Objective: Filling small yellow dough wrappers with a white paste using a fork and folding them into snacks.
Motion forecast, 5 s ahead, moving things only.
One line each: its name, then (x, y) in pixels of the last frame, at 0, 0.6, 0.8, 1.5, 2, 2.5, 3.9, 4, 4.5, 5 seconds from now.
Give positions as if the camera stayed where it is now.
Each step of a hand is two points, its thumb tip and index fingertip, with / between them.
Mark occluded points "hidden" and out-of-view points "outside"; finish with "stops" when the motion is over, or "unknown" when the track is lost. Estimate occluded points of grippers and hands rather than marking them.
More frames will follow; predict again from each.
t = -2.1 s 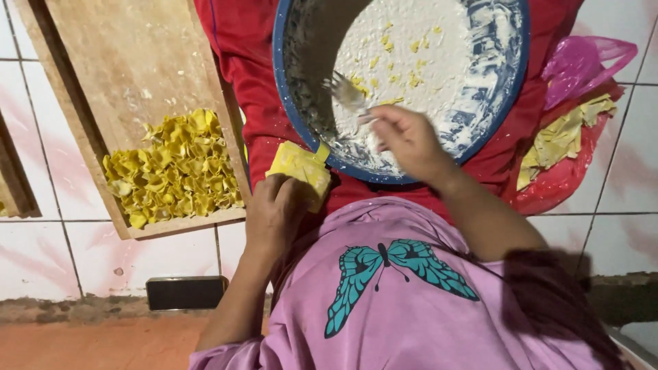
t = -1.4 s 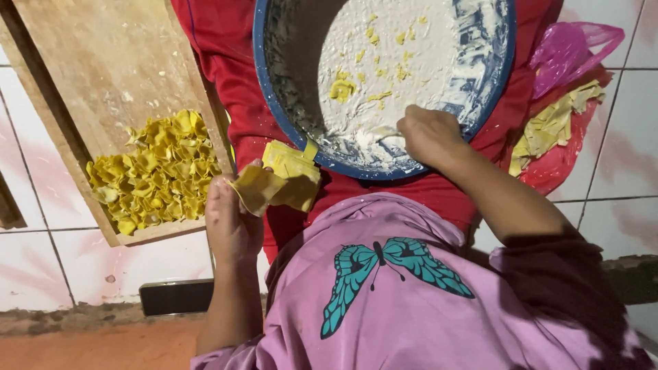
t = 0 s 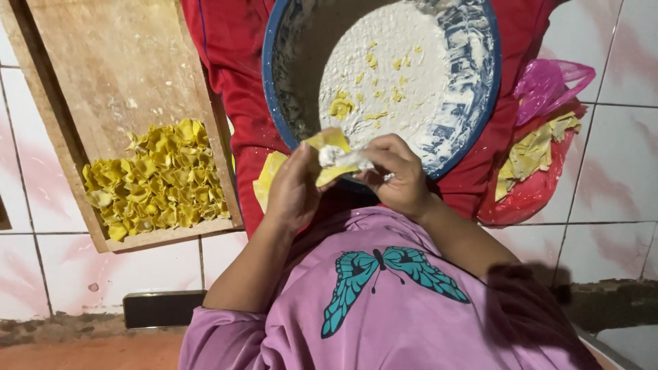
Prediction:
metal fork: (358, 160) (365, 154) (368, 157) (382, 138) (354, 155) (364, 142) (371, 148) (378, 151) (362, 155) (338, 153)
yellow dough wrapper: (329, 156) (330, 157) (333, 161) (345, 156) (336, 158) (255, 147) (190, 108) stops
yellow dough wrapper: hidden hidden hidden hidden hidden hidden (277, 181) (280, 188) (277, 176) (318, 152)
left hand: (307, 136)/(323, 147) (315, 139)/(334, 137) (326, 161)/(339, 148) (334, 156)/(338, 145) (340, 163)/(339, 146) (255, 152)/(251, 143) (281, 205)/(284, 202) (278, 206)/(277, 204) (261, 169)/(266, 157) (292, 151)/(308, 146)
right hand: (356, 166)/(359, 154) (353, 155)/(350, 150) (348, 155)/(347, 153) (362, 148)/(361, 143) (343, 152)/(344, 148) (350, 143)/(344, 136) (384, 150)/(384, 157) (393, 156)/(392, 161) (373, 156)/(369, 153) (355, 162)/(348, 156)

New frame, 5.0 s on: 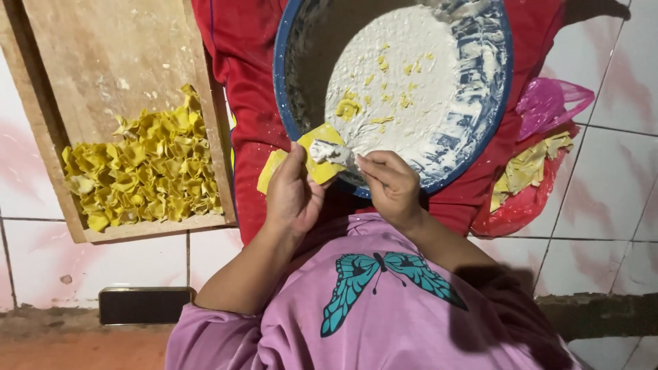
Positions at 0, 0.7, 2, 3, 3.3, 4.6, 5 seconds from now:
metal fork: (344, 156) (357, 166) (358, 173) (366, 164) (341, 163) (372, 154) (375, 154)
yellow dough wrapper: (322, 153) (302, 145) (342, 163) (350, 162) (314, 169) (194, 100) (194, 100)
left hand: (295, 151)/(311, 146) (275, 135)/(292, 129) (341, 166)/(343, 154) (346, 168)/(347, 154) (319, 169)/(316, 157) (313, 221)/(309, 210) (279, 191)/(284, 197)
right hand: (360, 167)/(354, 160) (379, 175)/(373, 174) (348, 163)/(343, 166) (351, 163)/(355, 158) (342, 165)/(339, 156) (388, 159)/(386, 161) (390, 164)/(388, 169)

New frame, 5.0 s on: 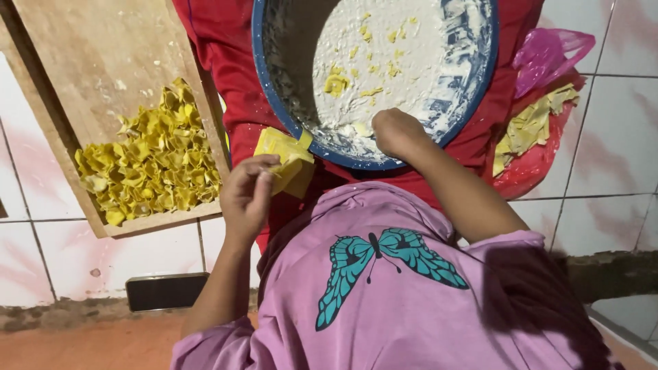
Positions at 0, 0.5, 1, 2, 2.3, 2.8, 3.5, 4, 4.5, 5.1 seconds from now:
metal fork: (368, 129) (335, 119) (309, 120) (329, 148) (319, 156) (334, 148) (346, 137) (327, 135) (309, 129) (311, 120)
yellow dough wrapper: (284, 168) (287, 150) (219, 135) (296, 135) (301, 138) (307, 158) (311, 149) (314, 141) (285, 137) (292, 141)
yellow dough wrapper: hidden (300, 159) (298, 146) hidden hidden (286, 142) stops
left hand: (267, 169)/(272, 175) (265, 149)/(272, 150) (184, 152)/(192, 136) (259, 120)/(296, 124) (297, 120)/(325, 139) (302, 152)/(314, 136) (305, 149)/(308, 139) (311, 155)/(308, 130) (281, 144)/(274, 123) (301, 152)/(293, 130)
right hand: (384, 137)/(383, 143) (341, 146)/(346, 127) (311, 144)/(318, 126) (326, 142)/(321, 133) (316, 142)/(311, 138) (319, 148)/(317, 145) (330, 145)/(332, 143) (317, 151)/(326, 140) (302, 143)/(304, 128) (304, 135)/(306, 128)

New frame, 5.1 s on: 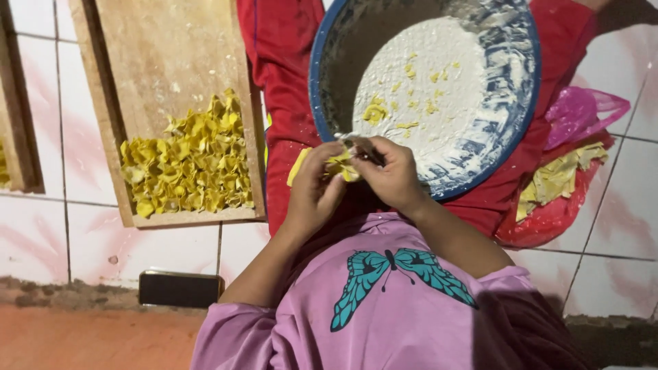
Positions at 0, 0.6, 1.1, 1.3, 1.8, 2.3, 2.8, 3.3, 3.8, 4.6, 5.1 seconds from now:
metal fork: (357, 145) (406, 129) (394, 133) (396, 147) (394, 152) (385, 152) (370, 155) (383, 158) (368, 169) (379, 166) (389, 149)
yellow dough wrapper: (342, 163) (201, 110) (213, 100) (216, 93) hidden hidden hidden hidden hidden hidden hidden
yellow dough wrapper: (330, 161) (330, 161) (330, 161) (330, 161) (342, 155) (319, 146) (349, 152) (367, 155) (363, 176) (365, 154) (375, 158)
left hand: (342, 173)/(340, 152) (205, 108)/(204, 108) (213, 105)/(207, 97) (306, 176)/(311, 176) (364, 173)/(363, 170) (316, 179)/(302, 143) (315, 141)/(337, 140) (335, 134)/(355, 145) (344, 136)/(367, 159) (352, 162)/(357, 153) (360, 165)/(358, 154)
right hand: (348, 157)/(351, 151) (389, 144)/(391, 141) (404, 145)/(398, 139) (413, 155)/(408, 150) (411, 164)/(407, 165) (399, 157)/(394, 153) (390, 161)/(382, 157) (379, 157)/(379, 150) (367, 173)/(368, 160) (374, 160)/(372, 147) (386, 153)/(389, 162)

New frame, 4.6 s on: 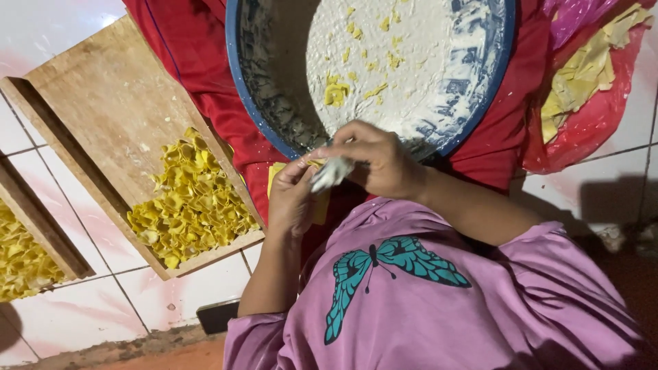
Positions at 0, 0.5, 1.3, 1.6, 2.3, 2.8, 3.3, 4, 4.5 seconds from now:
metal fork: (335, 170) (338, 148) (348, 137) (371, 119) (363, 115) (361, 130) (366, 140) (312, 159) (310, 160)
yellow dough wrapper: (317, 162) (326, 165) (308, 172) (196, 154) (199, 159) hidden hidden hidden hidden
yellow dough wrapper: hidden hidden hidden (295, 192) (295, 192) (295, 192) (298, 189) (291, 183) (243, 188)
left hand: (318, 166)/(320, 153) (324, 168)/(320, 156) (309, 178)/(301, 162) (197, 156)/(194, 155) (198, 148)/(197, 146) (312, 226)/(313, 219) (319, 222)/(320, 215) (290, 194)/(292, 195) (232, 203)/(236, 202)
right hand: (328, 165)/(321, 152) (336, 154)/(344, 162) (336, 148)/(344, 138) (357, 121)/(369, 130) (374, 124)/(365, 114) (380, 135)/(382, 139) (389, 140)/(383, 147) (312, 193)/(319, 164) (311, 182)/(319, 165)

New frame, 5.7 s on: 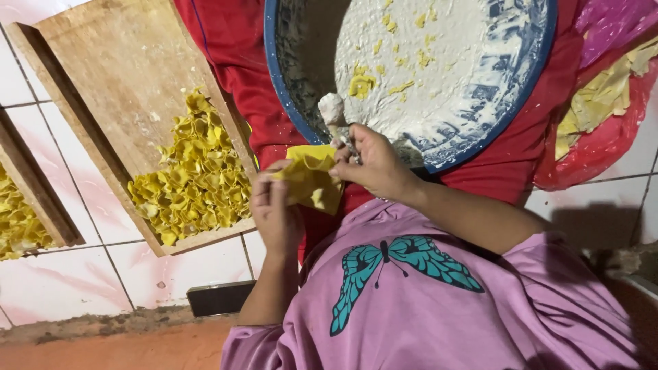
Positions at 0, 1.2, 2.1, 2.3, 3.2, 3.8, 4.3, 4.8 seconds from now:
metal fork: (340, 132) (348, 141) (349, 163) (348, 174) (350, 142) (346, 149) (385, 121) (389, 129)
yellow dough wrapper: (294, 179) (261, 151) (317, 166) (320, 173) (333, 162) (321, 164) (169, 109) (168, 110)
left hand: (281, 175)/(282, 176) (229, 159)/(247, 140) (296, 162)/(316, 144) (312, 167)/(323, 151) (329, 163)/(327, 149) (330, 169)/(317, 154) (166, 106)/(159, 108) (303, 171)/(299, 172)
right hand: (327, 172)/(335, 148) (365, 148)/(354, 136) (340, 163)/(333, 155) (337, 167)/(329, 162) (341, 160)/(348, 159) (333, 159)/(335, 151) (389, 138)/(379, 123) (413, 134)/(400, 127)

